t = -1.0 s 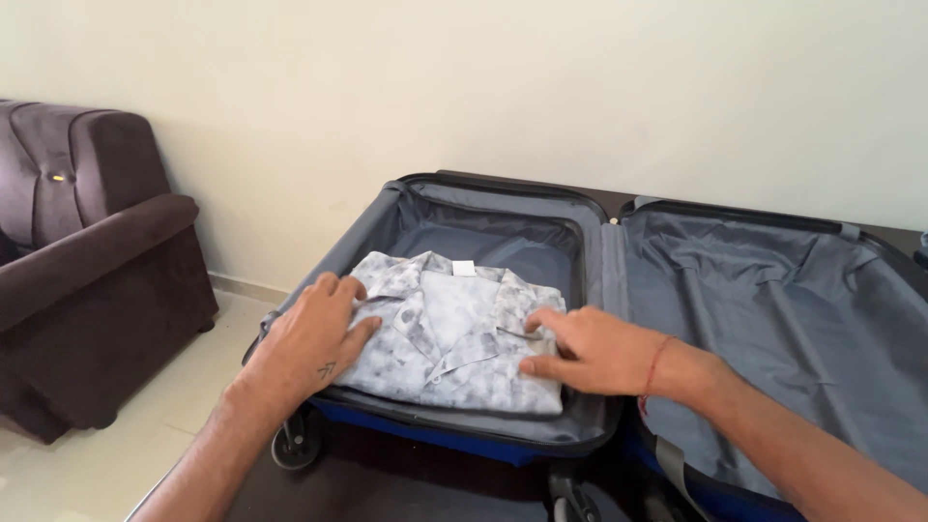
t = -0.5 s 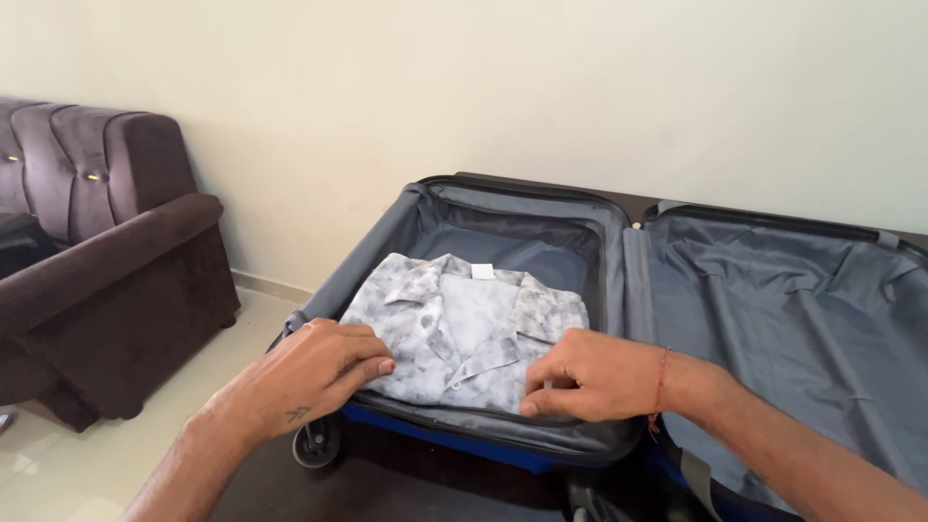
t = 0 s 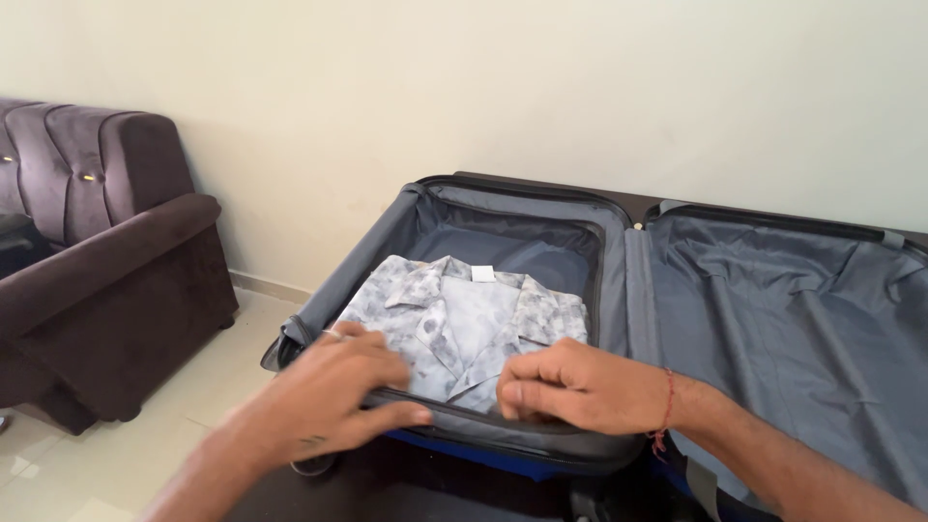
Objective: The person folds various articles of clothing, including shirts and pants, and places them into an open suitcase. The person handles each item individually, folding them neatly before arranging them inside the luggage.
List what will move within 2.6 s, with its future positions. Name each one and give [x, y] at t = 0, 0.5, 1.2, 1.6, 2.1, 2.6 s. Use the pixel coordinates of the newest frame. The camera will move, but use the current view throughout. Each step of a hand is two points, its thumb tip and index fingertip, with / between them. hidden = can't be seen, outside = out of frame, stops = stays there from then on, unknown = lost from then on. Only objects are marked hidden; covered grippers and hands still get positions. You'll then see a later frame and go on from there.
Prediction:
folded grey and white patterned shirt: [461, 342] [455, 345] [462, 349] [457, 354] [454, 356] [431, 357]
left hand: [425, 422]/[404, 396] [358, 378]/[327, 381] [400, 355]/[405, 305] [407, 331]/[398, 306] [432, 293]/[425, 280] [376, 390]/[392, 262]
right hand: [505, 401]/[518, 422] [533, 431]/[517, 392] [511, 417]/[501, 326] [524, 438]/[505, 320] [501, 328]/[533, 294] [476, 406]/[476, 287]

